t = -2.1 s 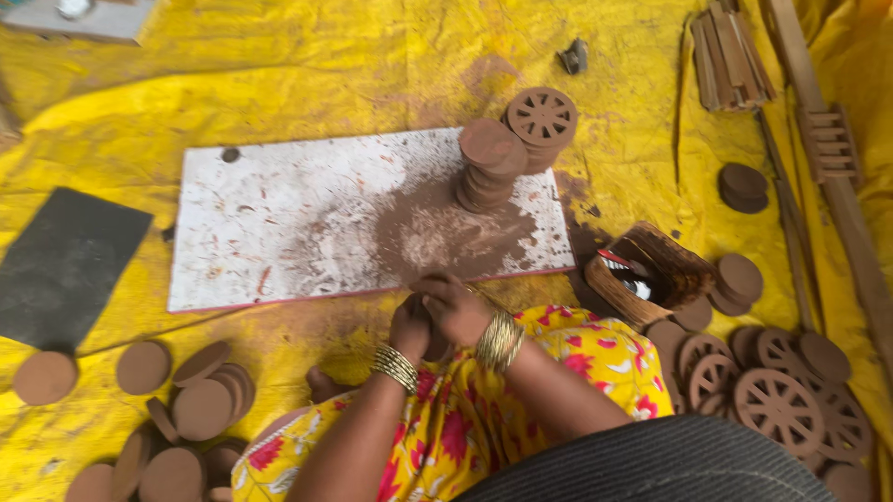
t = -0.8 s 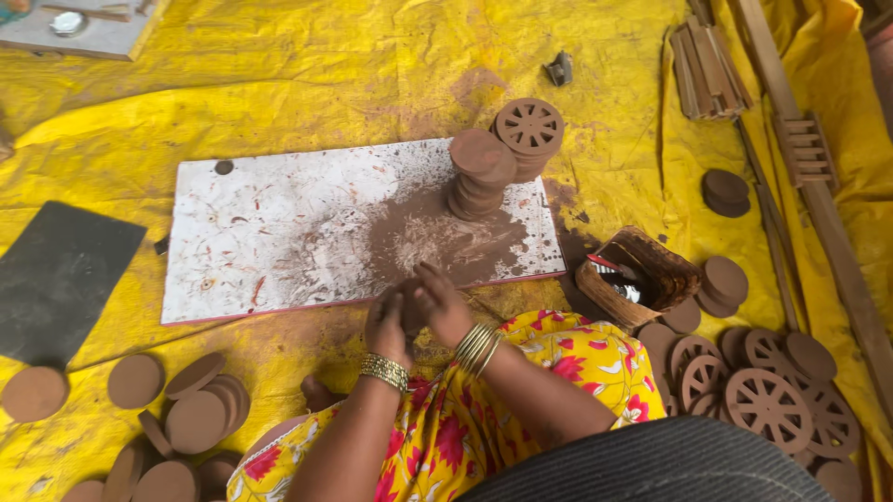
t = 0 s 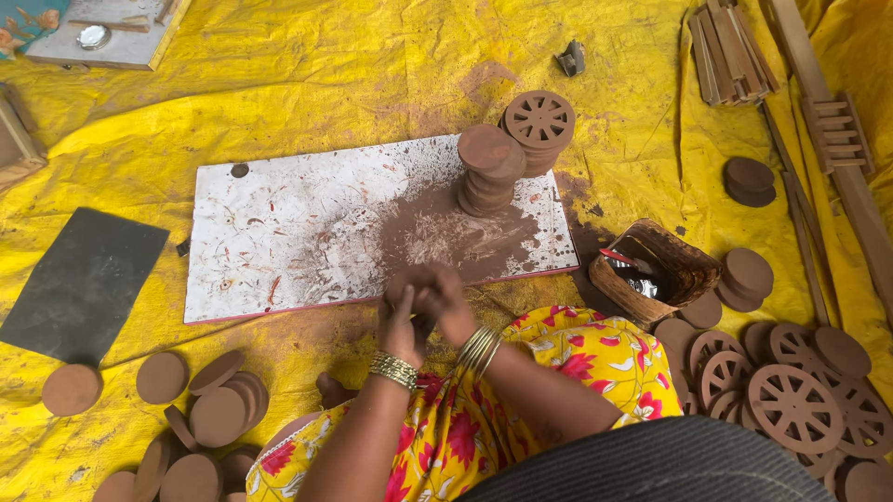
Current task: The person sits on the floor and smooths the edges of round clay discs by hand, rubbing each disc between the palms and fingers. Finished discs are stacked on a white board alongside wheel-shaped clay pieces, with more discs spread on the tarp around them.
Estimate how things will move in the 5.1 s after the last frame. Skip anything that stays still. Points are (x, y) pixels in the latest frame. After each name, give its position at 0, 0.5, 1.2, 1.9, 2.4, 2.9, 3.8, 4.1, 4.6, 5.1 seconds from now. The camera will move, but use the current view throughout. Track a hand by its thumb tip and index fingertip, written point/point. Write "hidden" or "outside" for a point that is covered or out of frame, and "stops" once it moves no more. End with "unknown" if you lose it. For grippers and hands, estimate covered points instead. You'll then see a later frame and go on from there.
plain brown clay disc: (410, 290) (444, 307) (440, 306) (452, 314) (426, 311) (425, 310) (425, 309) (424, 306) (438, 310) (425, 306)
left hand: (404, 287)/(400, 281) (435, 298)/(435, 288) (423, 289)/(429, 284) (443, 304)/(437, 290) (416, 292)/(422, 283) (400, 292)/(409, 286) (424, 294)/(427, 285) (417, 293)/(413, 285) (428, 297)/(424, 289) (421, 287)/(426, 283)
right hand: (417, 291)/(418, 258) (444, 263)/(431, 244) (445, 268)/(428, 246) (448, 272)/(431, 257) (428, 290)/(425, 262) (410, 307)/(412, 279) (427, 295)/(421, 267) (426, 285)/(418, 264) (435, 269)/(421, 255) (432, 284)/(421, 263)

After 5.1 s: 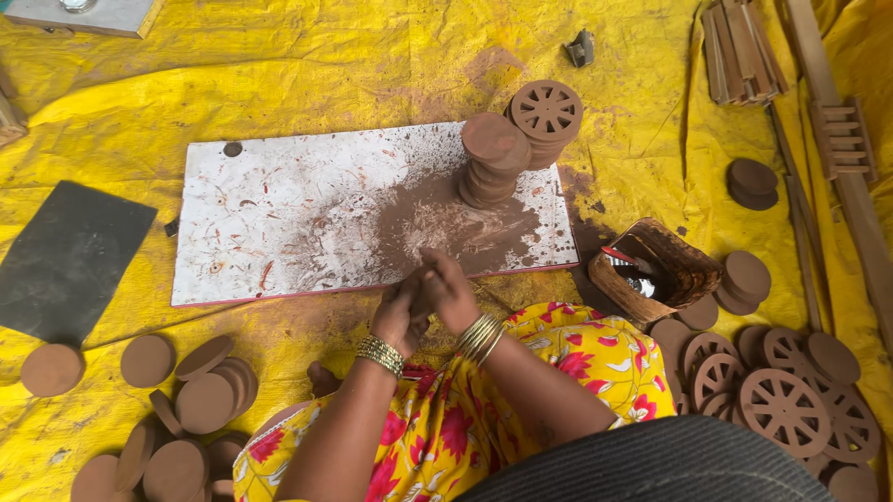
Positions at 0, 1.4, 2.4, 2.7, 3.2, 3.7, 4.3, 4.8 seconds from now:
plain brown clay disc: (420, 296) (432, 323) (436, 335) (418, 303) (434, 309) (405, 286) (395, 286) (402, 291)
small sandpaper piece: hidden (421, 273) hidden hidden hidden (453, 262) (413, 287) hidden
left hand: (417, 276)/(422, 273) (425, 293)/(420, 288) (426, 292)/(452, 293) (391, 278)/(427, 273) (410, 282)/(441, 273) (371, 270)/(400, 260) (378, 271)/(396, 253) (382, 276)/(405, 266)
right hand: (428, 274)/(419, 253) (429, 270)/(414, 254) (433, 270)/(434, 248) (426, 278)/(441, 239) (442, 255)/(444, 233) (436, 263)/(461, 226) (420, 313)/(404, 278) (423, 307)/(413, 266)

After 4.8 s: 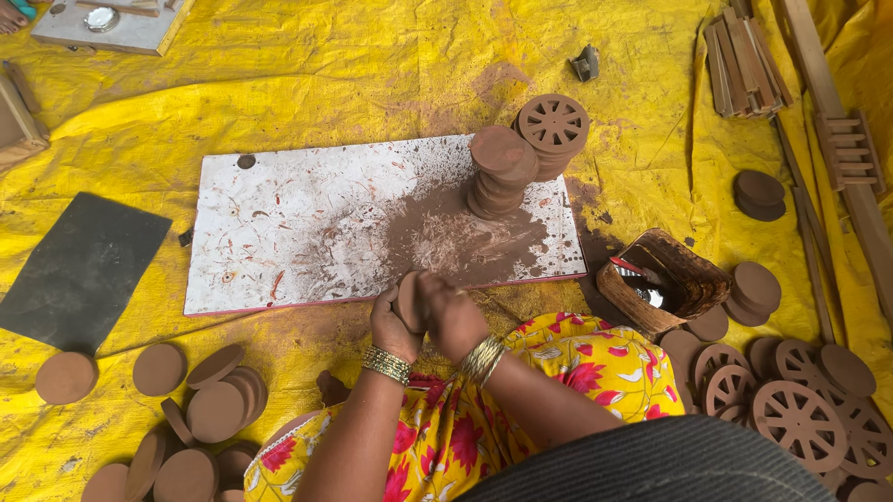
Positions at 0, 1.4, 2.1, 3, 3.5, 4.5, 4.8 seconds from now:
plain brown clay disc: (410, 301) (416, 307) (415, 307) (420, 319) (418, 319) (396, 305) (397, 303)
left hand: (390, 287)/(413, 277) (395, 286)/(419, 279) (400, 289)/(421, 287) (412, 297)/(432, 293) (402, 290)/(424, 287) (373, 288)/(396, 285) (371, 286)/(390, 280)
right hand: (431, 317)/(422, 276) (424, 310)/(415, 286) (428, 319)/(422, 282) (423, 318)/(423, 283) (427, 328)/(421, 289) (430, 345)/(417, 303) (432, 347)/(421, 300)

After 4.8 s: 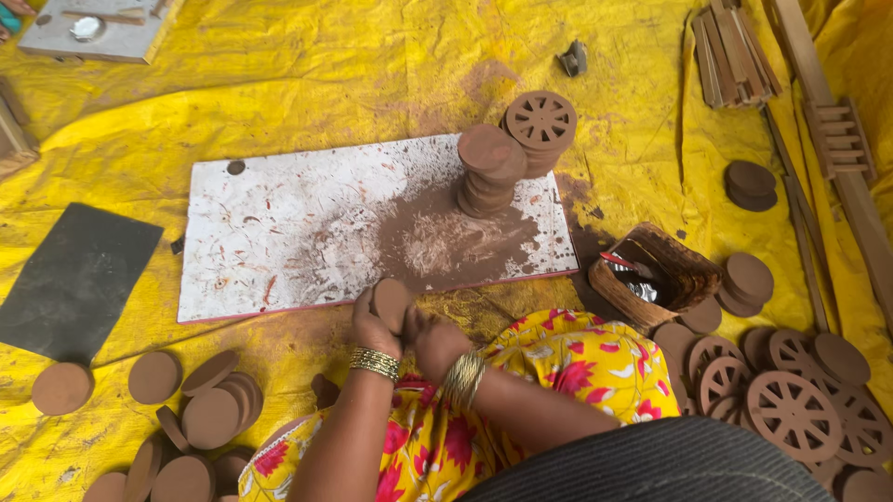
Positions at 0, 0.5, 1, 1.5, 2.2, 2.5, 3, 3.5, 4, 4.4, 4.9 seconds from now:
plain brown clay disc: (392, 304) (386, 303) (397, 304) (414, 309) (415, 310) (422, 318) (413, 310) (410, 294) (407, 296) (402, 299) (398, 293)
small sandpaper piece: (410, 325) (407, 335) (406, 337) hidden hidden hidden hidden (404, 320) (408, 322) (425, 309) (414, 322)
left hand: (365, 288)/(385, 281) (359, 288)/(375, 280) (375, 287)/(391, 285) (400, 292)/(419, 290) (401, 294)/(421, 292) (408, 294)/(429, 290) (397, 288)/(416, 283) (395, 283)/(410, 282) (392, 280)/(424, 278) (373, 288)/(393, 278) (373, 285)/(396, 275)
right hand: (427, 347)/(416, 301) (424, 343)/(412, 302) (422, 345)/(408, 306) (429, 330)/(428, 295) (429, 333)/(427, 296) (437, 322)/(442, 284) (442, 306)/(435, 272) (417, 318)/(409, 309) (420, 323)/(418, 322) (427, 311)/(439, 312) (423, 326)/(420, 326)

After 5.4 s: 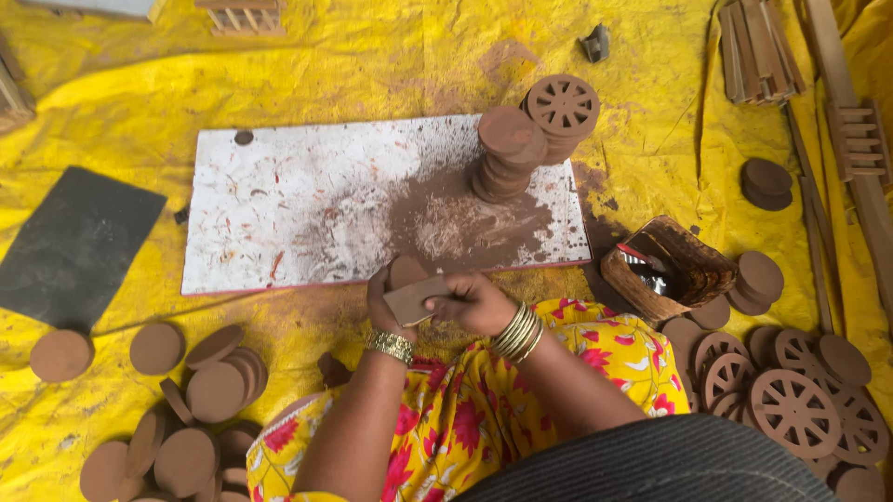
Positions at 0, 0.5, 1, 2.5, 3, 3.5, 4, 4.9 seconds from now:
plain brown clay disc: (407, 275) (419, 273) (305, 318) hidden hidden hidden hidden hidden
small sandpaper piece: (416, 300) (423, 311) (468, 268) (353, 340) (553, 209) (515, 228) (505, 240) (425, 291)
reddish-brown clay disc: (505, 130) (505, 130) (505, 130) (505, 130) (505, 130) (496, 133) (463, 238) (426, 265)
left hand: (386, 266)/(405, 261) (417, 263)/(418, 256) (262, 339)/(285, 306) (236, 463)/(249, 435) (365, 301)/(376, 281) (486, 134)/(445, 134) (435, 228)/(447, 219) (399, 253)/(425, 243)
right hand: (430, 302)/(426, 299) (439, 305)/(434, 307) (464, 271)/(467, 255) (372, 340)/(361, 333) (565, 210)/(561, 210) (526, 235)/(522, 234) (499, 245)/(501, 236) (459, 310)/(439, 277)

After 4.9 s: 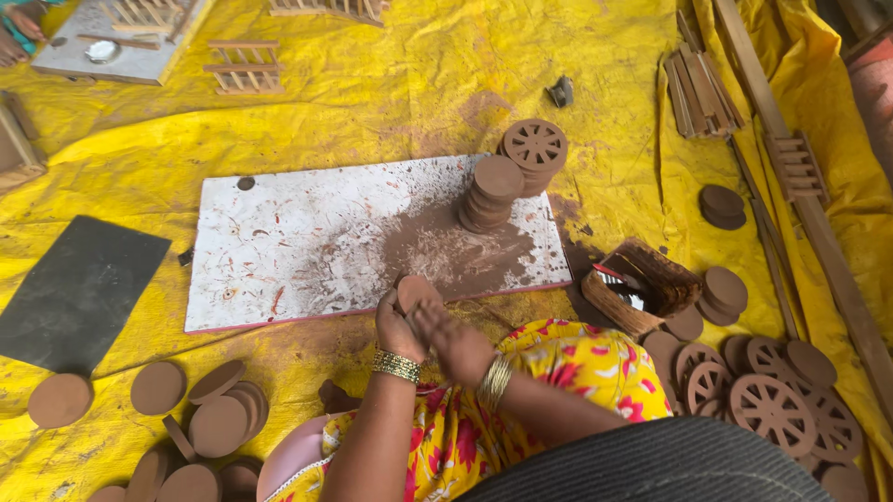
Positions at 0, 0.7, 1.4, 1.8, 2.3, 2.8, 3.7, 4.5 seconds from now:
small sandpaper piece: (417, 322) hidden hidden hidden hidden (434, 304) (450, 288) hidden
reddish-brown clay disc: (417, 296) (421, 316) (418, 314) (410, 310) (424, 321) (419, 313) (423, 305) (416, 310)
left hand: (391, 288)/(415, 277) (402, 296)/(418, 287) (393, 302)/(416, 297) (384, 303)/(402, 292) (401, 305)/(419, 295) (401, 294)/(416, 286) (404, 285)/(399, 282) (392, 280)/(415, 277)
right hand: (451, 339)/(430, 308) (440, 338)/(424, 307) (438, 345)/(421, 310) (440, 353)/(416, 310) (449, 336)/(446, 302) (448, 308)/(439, 302) (448, 295)/(444, 277) (440, 354)/(423, 325)

